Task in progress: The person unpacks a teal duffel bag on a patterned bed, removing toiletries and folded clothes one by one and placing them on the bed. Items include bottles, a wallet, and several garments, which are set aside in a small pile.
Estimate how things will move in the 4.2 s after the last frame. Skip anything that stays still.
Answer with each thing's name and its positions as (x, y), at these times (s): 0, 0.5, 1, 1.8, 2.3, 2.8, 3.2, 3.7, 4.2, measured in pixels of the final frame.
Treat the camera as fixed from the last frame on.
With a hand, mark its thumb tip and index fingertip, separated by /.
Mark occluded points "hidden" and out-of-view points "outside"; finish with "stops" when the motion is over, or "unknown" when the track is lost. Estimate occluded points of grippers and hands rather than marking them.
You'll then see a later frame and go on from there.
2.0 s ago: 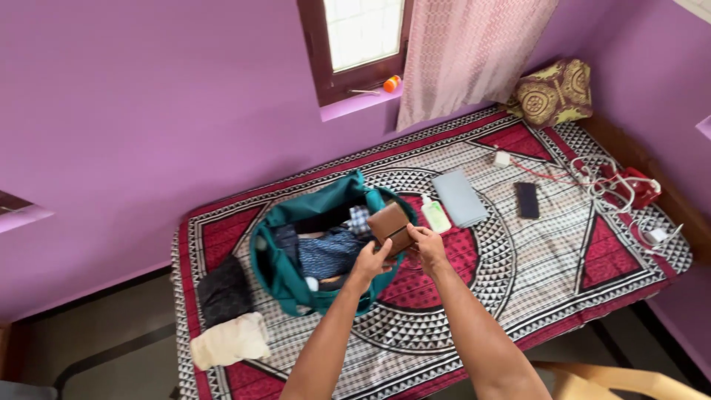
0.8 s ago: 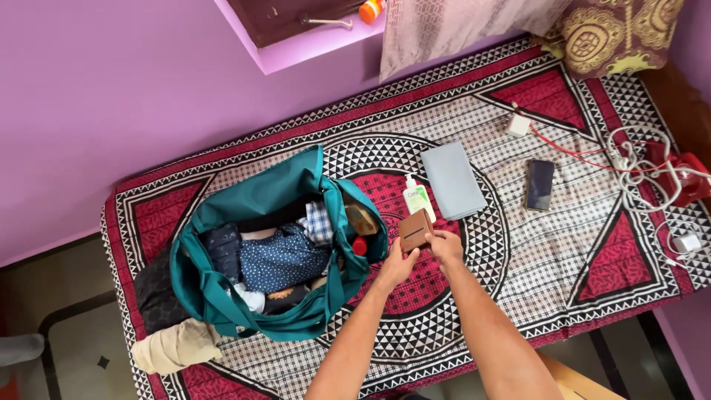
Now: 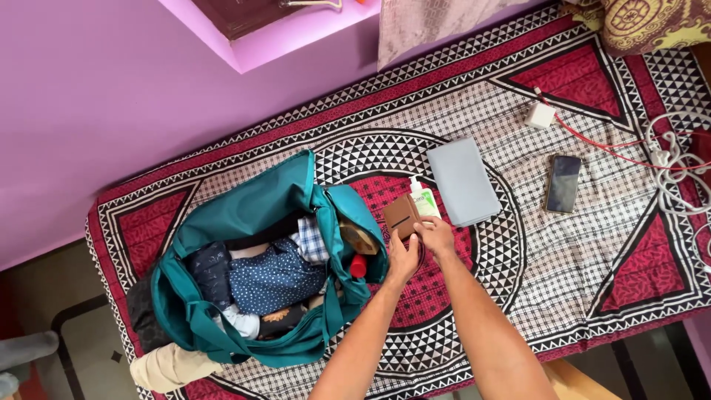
brown leather wallet: (401, 217) (403, 219) (408, 235) (416, 263) stops
left hand: (415, 236)/(394, 228) (417, 231)/(400, 224) (423, 232)/(417, 223) (296, 312)/(296, 301) (243, 337)/(247, 330) (205, 341)/(212, 334) (194, 327)/(200, 320) (214, 310)/(215, 295) (230, 275)/(246, 267)
right hand: (415, 224)/(418, 218) (429, 229)/(431, 219) (431, 230)/(430, 219) (301, 320)/(299, 303) (242, 359)/(241, 342) (229, 357)/(229, 344) (244, 319)/(243, 314) (228, 311)/(230, 303) (214, 286)/(221, 274)

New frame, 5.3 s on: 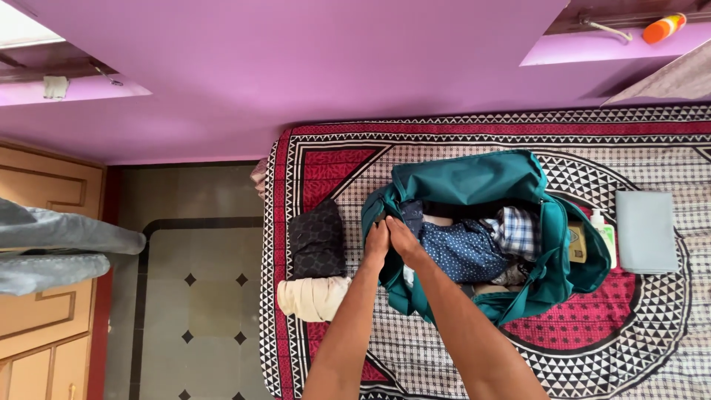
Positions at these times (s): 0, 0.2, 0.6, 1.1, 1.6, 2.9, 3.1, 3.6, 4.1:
orange and white bottle: hidden hidden hidden (381, 224) (395, 238) (578, 292) (598, 295) (631, 273) (641, 269)
left hand: (382, 217)/(379, 218) (384, 215)/(384, 217) (379, 218)/(390, 216) (387, 234)/(392, 224) (399, 254)/(390, 240) (613, 368)/(603, 339) (653, 370)/(629, 335) (705, 340)/(666, 302) (678, 321)/(653, 286)
right hand: (389, 216)/(382, 217) (388, 213)/(380, 220) (386, 213)/(375, 219) (395, 224)/(384, 232) (400, 259)/(417, 246) (629, 380)/(642, 333) (664, 388)/(676, 335) (663, 372)/(671, 334) (657, 344)/(671, 325)

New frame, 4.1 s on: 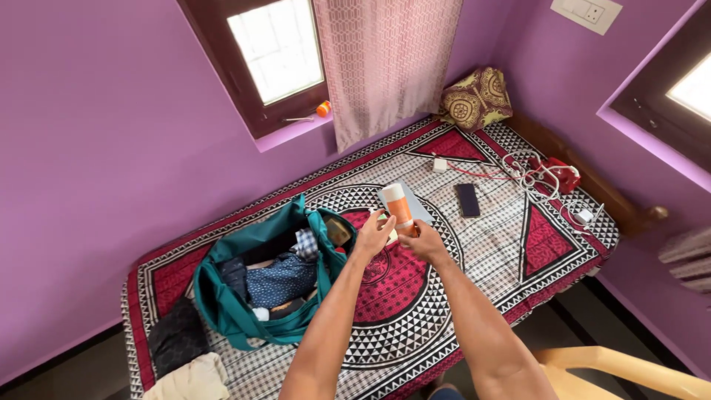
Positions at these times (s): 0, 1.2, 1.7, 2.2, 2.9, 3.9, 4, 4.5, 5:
orange and white bottle: (399, 209) (426, 213) (413, 204) (426, 216) stops
left hand: (393, 218)/(384, 210) (433, 211)/(430, 216) (423, 204)/(418, 209) (423, 210)/(418, 217) (411, 212)/(407, 215) (362, 254)/(363, 259) (361, 256)/(360, 259) (358, 256)/(359, 260) (355, 244)/(354, 246)
right hand: (400, 239)/(409, 226) (429, 214)/(437, 227) (418, 207)/(421, 212) (421, 220)/(427, 213) (409, 210)/(405, 210) (365, 251)/(359, 244) (362, 252)/(356, 246) (366, 251)/(360, 244) (389, 228)/(387, 224)

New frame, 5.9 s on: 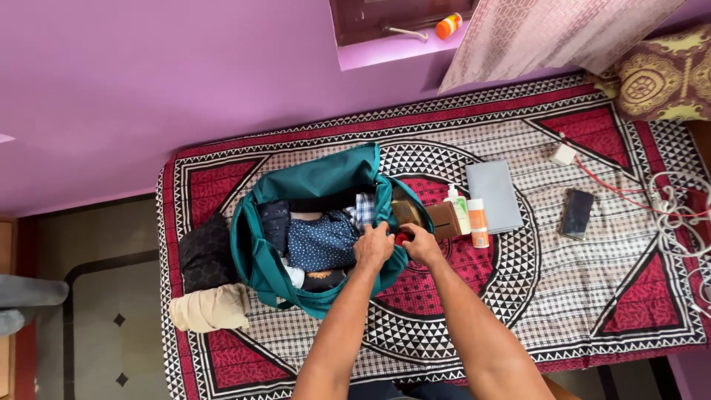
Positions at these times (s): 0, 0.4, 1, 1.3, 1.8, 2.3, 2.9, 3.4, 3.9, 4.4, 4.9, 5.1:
red shampoo bottle: (401, 239) (401, 244) (401, 251) (399, 252) (411, 245) (434, 255) (459, 248) (454, 242) (451, 234) (449, 264) (449, 244) (458, 235)
left hand: (394, 236)/(386, 229) (385, 238)/(380, 232) (387, 250)/(385, 238) (386, 254)/(382, 244) (413, 272)/(397, 226) (436, 273)/(423, 238) (468, 272)/(447, 236) (458, 269)/(441, 229) (447, 254)/(437, 233) (454, 286)/(451, 272) (464, 260)/(459, 254) (469, 254)/(463, 240)
right hand: (404, 242)/(401, 227) (405, 248)/(397, 234) (404, 259)/(395, 247) (401, 261)/(395, 248) (419, 250)/(411, 235) (448, 261)/(440, 241) (458, 260)/(466, 225) (450, 251)/(462, 228) (457, 229)/(464, 207) (459, 278)/(460, 262) (458, 262)/(461, 245) (467, 250)/(470, 235)

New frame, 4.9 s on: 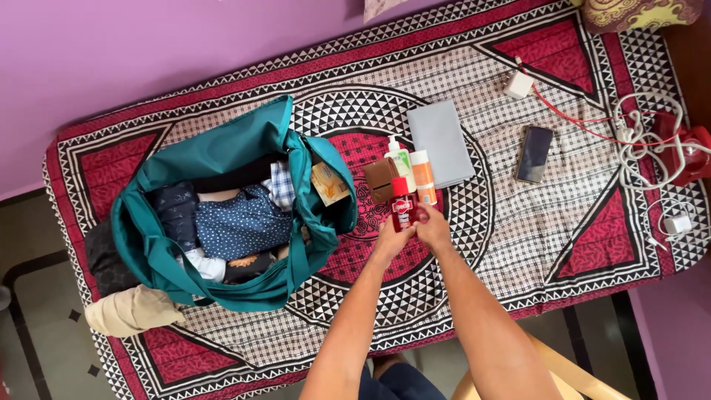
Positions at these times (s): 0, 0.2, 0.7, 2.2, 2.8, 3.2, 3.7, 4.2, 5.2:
red shampoo bottle: (403, 206) (413, 194) (410, 176) (405, 190) stops
yellow soap box: (329, 183) (329, 183) (329, 183) (329, 183) (338, 189) (336, 194) (338, 192) (339, 193) (339, 202)
left hand: (417, 226)/(413, 218) (423, 218)/(417, 201) (422, 194)/(405, 183) (332, 200)/(326, 198) (338, 189)/(340, 185) (338, 189)/(346, 187) (339, 191)/(345, 188) (339, 191)/(343, 188) (347, 207)/(326, 207)
right hand: (416, 224)/(419, 204) (425, 210)/(428, 192) (426, 189)/(428, 179) (344, 218)/(347, 209) (338, 209)/(360, 188) (330, 210)/(347, 196) (341, 206)/(362, 188) (340, 205)/(362, 186) (346, 210)/(354, 195)

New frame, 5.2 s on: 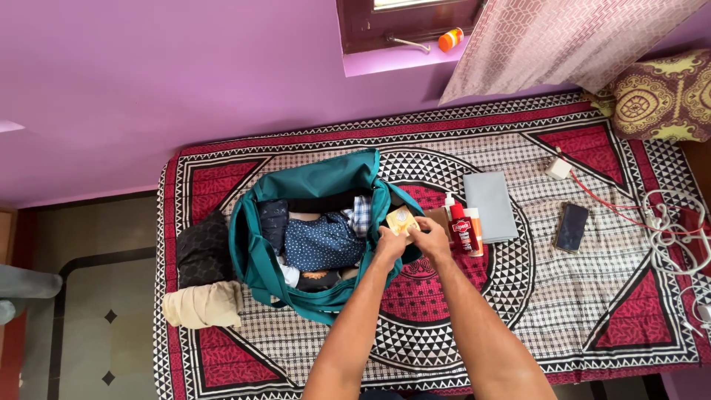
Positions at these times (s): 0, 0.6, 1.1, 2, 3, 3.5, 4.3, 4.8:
yellow soap box: (402, 222) (434, 218) (478, 239) (484, 222) (499, 228) stops
left hand: (405, 231)/(383, 230) (435, 232)/(417, 224) (470, 246)/(461, 239) (472, 233)/(463, 232) (447, 221)/(444, 218) (403, 232)/(398, 228) (412, 232)/(407, 227) (415, 216)/(399, 207)
right hand: (409, 229)/(416, 219) (444, 228)/(442, 219) (483, 246)/(486, 245) (487, 232)/(494, 234) (456, 217)/(454, 213) (410, 235)/(408, 226) (414, 232)/(414, 224) (408, 219)/(405, 222)

